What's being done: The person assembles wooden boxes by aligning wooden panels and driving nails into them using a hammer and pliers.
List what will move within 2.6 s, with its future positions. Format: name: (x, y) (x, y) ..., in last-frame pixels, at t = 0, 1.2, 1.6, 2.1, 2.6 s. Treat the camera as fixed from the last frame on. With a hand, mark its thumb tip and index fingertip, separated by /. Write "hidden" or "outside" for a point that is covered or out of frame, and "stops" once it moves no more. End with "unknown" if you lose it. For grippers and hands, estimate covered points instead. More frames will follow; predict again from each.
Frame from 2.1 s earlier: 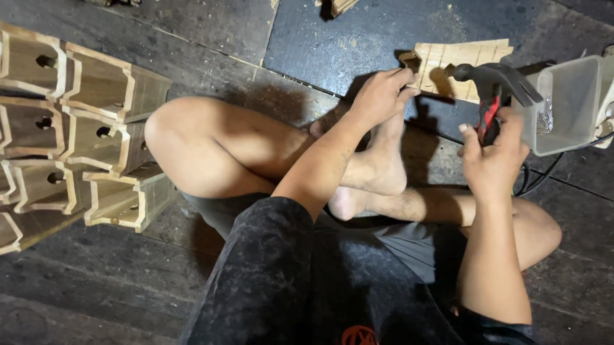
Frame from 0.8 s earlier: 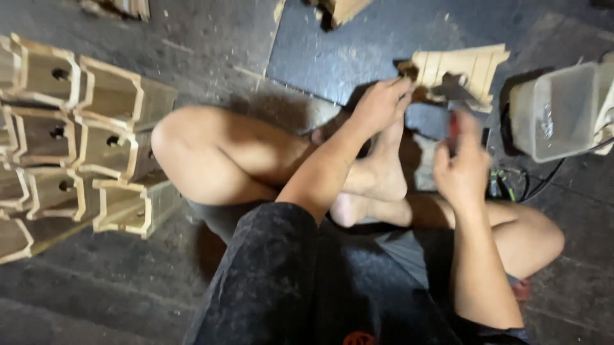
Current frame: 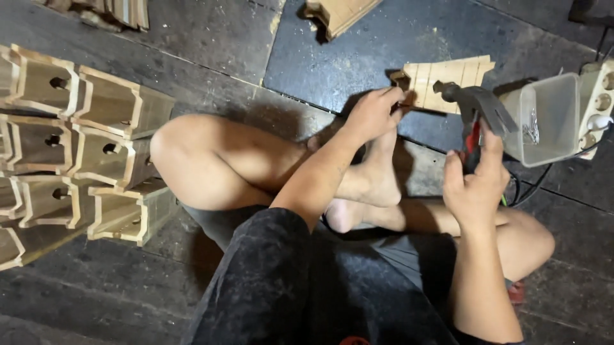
claw hammer with red and black handle: (475, 127) (438, 130) (451, 123) (436, 132) (433, 145)
right hand: (457, 154)/(482, 121) (432, 151)/(445, 123) (440, 150)/(454, 124) (435, 152)/(445, 132) (429, 153)/(446, 124)

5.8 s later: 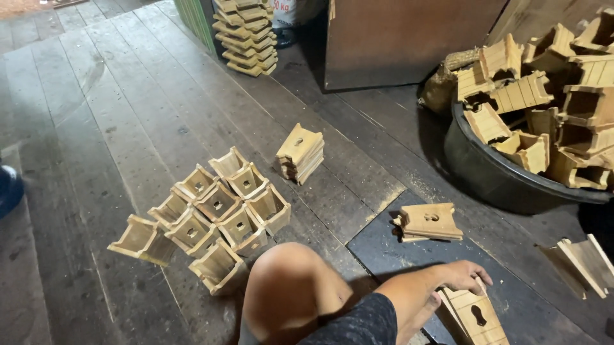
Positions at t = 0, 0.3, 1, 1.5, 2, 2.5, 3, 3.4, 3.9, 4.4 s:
tapered wooden box with keyhole cutout: (474, 314) (471, 311) (464, 309) (459, 311) (462, 303) (463, 294) (463, 295) (464, 294) (465, 292) (465, 289)
left hand: (469, 294)/(478, 280) (481, 295)/(493, 281) (484, 249)/(485, 246) (461, 250)/(467, 246) (474, 271)/(479, 268) (471, 262)/(474, 258) (469, 258)/(465, 250) (473, 260)/(462, 256) (471, 258)/(457, 258) (474, 253)/(465, 262)

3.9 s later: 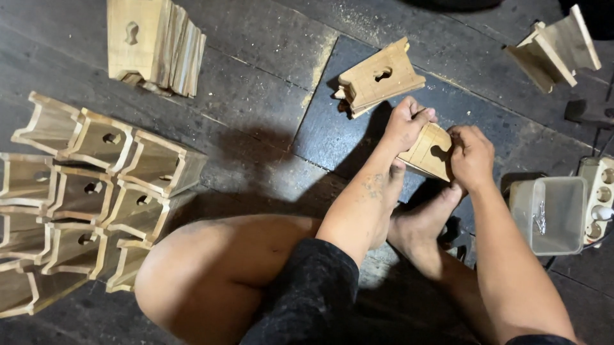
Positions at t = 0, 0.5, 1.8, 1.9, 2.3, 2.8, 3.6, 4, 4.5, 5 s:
tapered wooden box with keyhole cutout: (432, 152) (432, 147) (435, 144) (436, 147) (432, 149) (423, 142) (425, 149) (430, 143) (437, 142) (438, 143)
left hand: (434, 112)/(419, 116) (437, 103)/(428, 115) (436, 114)/(417, 114) (432, 114)/(414, 115) (431, 112)/(425, 107) (428, 95)/(427, 86) (438, 113)/(420, 110) (443, 118)/(419, 114) (437, 123)/(416, 120) (436, 119)/(412, 118)
right hand: (462, 141)/(449, 134) (459, 135)/(450, 131) (460, 128)/(455, 126) (458, 126)/(453, 124) (455, 127)/(454, 124) (444, 112)/(444, 113) (444, 118)/(445, 120) (450, 122)/(445, 118) (431, 151)/(432, 147) (424, 153)/(426, 150)

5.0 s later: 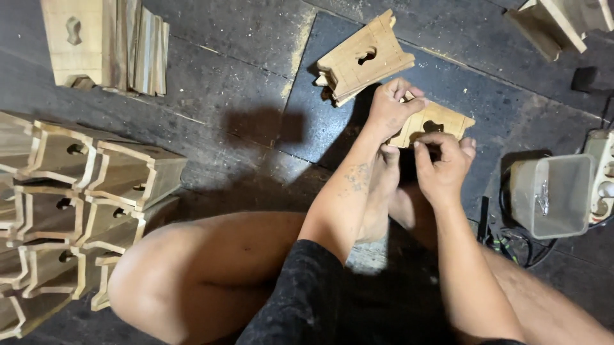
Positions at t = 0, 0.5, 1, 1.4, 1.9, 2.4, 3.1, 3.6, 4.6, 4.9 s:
claw hammer with red and black handle: (449, 216) (449, 216) (426, 219) (486, 220) (532, 211) (500, 200) (474, 148) (462, 140) (539, 177) (491, 219)
tapered wooden box with keyhole cutout: (432, 127) (433, 121) (427, 116) (424, 121) (427, 120) (420, 120) (421, 121) (423, 116) (408, 176) (413, 157)
left hand: (429, 99)/(402, 99) (416, 142)/(426, 74) (400, 141)/(429, 77) (390, 142)/(428, 86) (418, 108)/(423, 78) (414, 74)/(418, 70) (422, 81)/(428, 73) (425, 80)/(429, 72) (409, 130)/(401, 129) (413, 122)/(409, 120)
right hand: (416, 139)/(418, 137) (506, 190)/(530, 180) (431, 210)/(442, 206) (481, 204)/(500, 194) (519, 186)/(529, 180) (471, 186)/(487, 180) (456, 154)/(470, 135) (437, 163)/(465, 132) (507, 162)/(530, 151) (466, 214)/(482, 203)

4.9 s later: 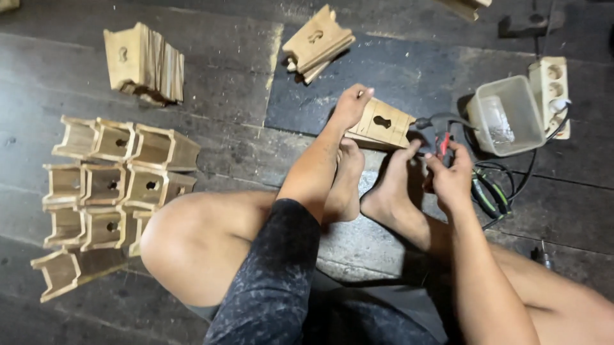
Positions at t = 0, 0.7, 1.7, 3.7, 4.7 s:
claw hammer with red and black handle: (443, 144) (422, 139) (413, 129) (400, 137) (395, 131)
tapered wooden box with keyhole cutout: (381, 124) (377, 125) (379, 113) hidden (378, 103)
left hand: (370, 92)/(370, 94) (367, 94)/(372, 83) (360, 82)/(368, 78) unknown
right hand: (430, 152)/(443, 142) (408, 154)/(422, 136) (398, 148)/(414, 129) (383, 148)/(401, 120) (378, 149)/(384, 137)

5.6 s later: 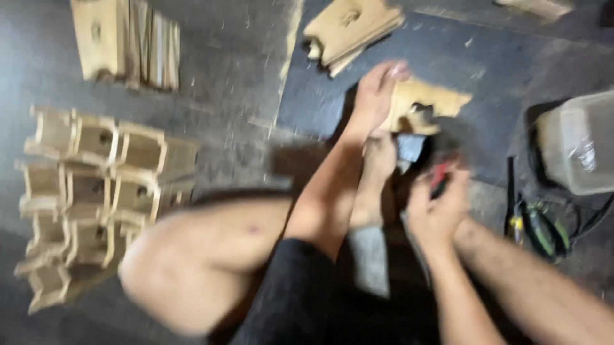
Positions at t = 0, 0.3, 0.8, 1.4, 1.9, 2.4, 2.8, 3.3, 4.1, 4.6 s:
claw hammer with red and black handle: (441, 171) (439, 141) (422, 149) (416, 146) (584, 245) (586, 341) (540, 300) (517, 201) (532, 215) (507, 201)
tapered wooden box with keyhole cutout: (425, 106) (426, 82) (428, 97) (426, 87) (425, 94) (431, 90) (426, 92) (433, 80) stops
left hand: (396, 50)/(404, 50) (397, 48)/(406, 48) (396, 54)/(400, 54) (400, 53)/(409, 50) (413, 72)/(414, 51) (409, 121)/(423, 62) (413, 120)/(424, 52) (423, 112)/(426, 51) (398, 117)/(402, 85) (403, 118)/(416, 51)
right hand: (422, 164)/(441, 135) (426, 156)/(450, 131) (418, 159)/(434, 128) (411, 167)/(427, 117) (551, 254)/outside (551, 327)/outside (506, 300)/(568, 290) (485, 220)/(526, 196) (505, 228)/(546, 206) (483, 217)/(507, 192)

